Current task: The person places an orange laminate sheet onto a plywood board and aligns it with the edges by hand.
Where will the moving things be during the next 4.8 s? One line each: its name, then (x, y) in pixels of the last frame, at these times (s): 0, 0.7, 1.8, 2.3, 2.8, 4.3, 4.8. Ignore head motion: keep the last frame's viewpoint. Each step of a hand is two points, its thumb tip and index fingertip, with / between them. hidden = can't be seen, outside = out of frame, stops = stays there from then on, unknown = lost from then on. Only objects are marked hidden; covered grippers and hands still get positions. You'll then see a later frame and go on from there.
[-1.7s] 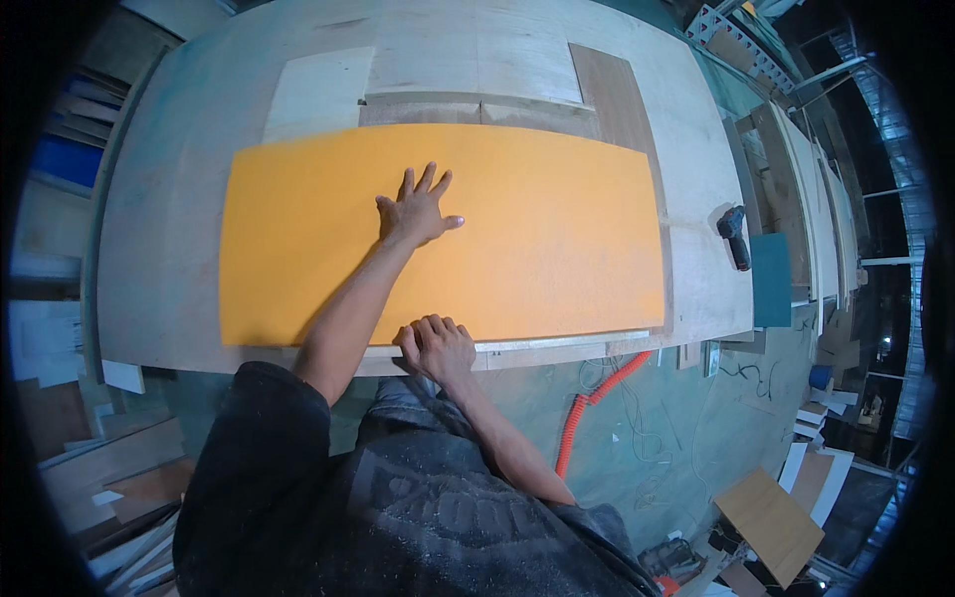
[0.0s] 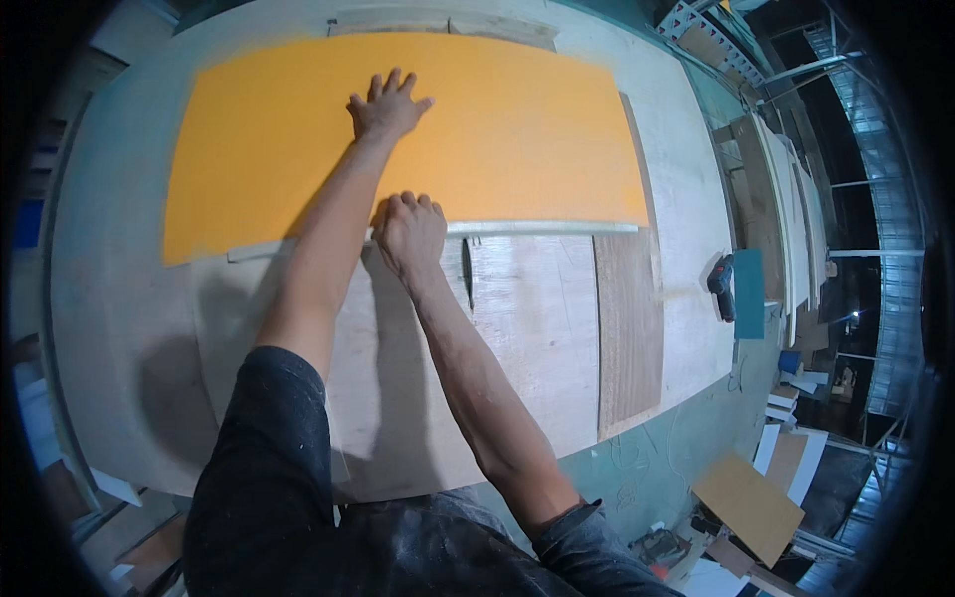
orange laminate sheet: (410, 137) (438, 408) (438, 410) (436, 424) (441, 424) (445, 414) (455, 447)
plywood sled board with raised rails: (470, 228) (489, 501) (465, 493) (465, 506) (467, 504) (472, 500) (472, 515)
left hand: (431, 98)/(412, 69) (450, 380)/(426, 343) (241, 486)/(249, 476) (247, 499)/(256, 485) (265, 505)/(275, 491) (264, 503)/(267, 484) (386, 481)/(354, 458)
right hand: (385, 200)/(391, 205) (413, 507)/(423, 498) (636, 416)/(622, 419) (638, 427)/(631, 422) (643, 421)/(632, 416) (646, 422)/(633, 419) (526, 512)/(540, 488)

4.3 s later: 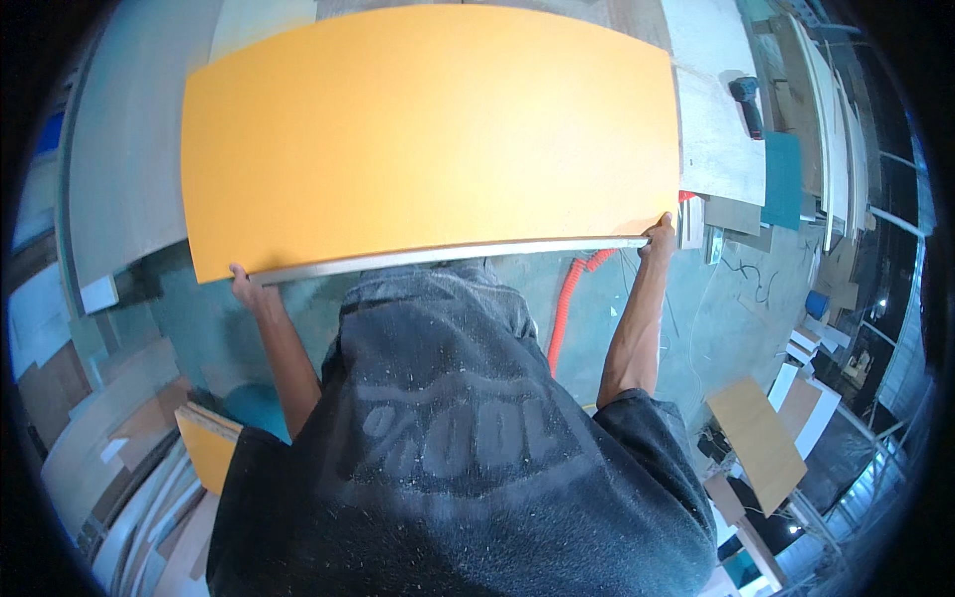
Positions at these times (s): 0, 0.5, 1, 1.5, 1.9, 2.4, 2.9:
orange laminate sheet: (430, 131) (428, 125) (424, 102) (416, 27) outside outside outside
plywood sled board with raised rails: (457, 251) (450, 250) (454, 232) (451, 134) (440, 55) outside outside
left hand: (229, 265)/(238, 250) (347, 170)/(317, 141) unknown
right hand: (666, 211)/(653, 209) (518, 258)/(535, 216) (516, 237)/(520, 200) (522, 144)/(519, 104) (509, 58)/(512, 29) outside outside

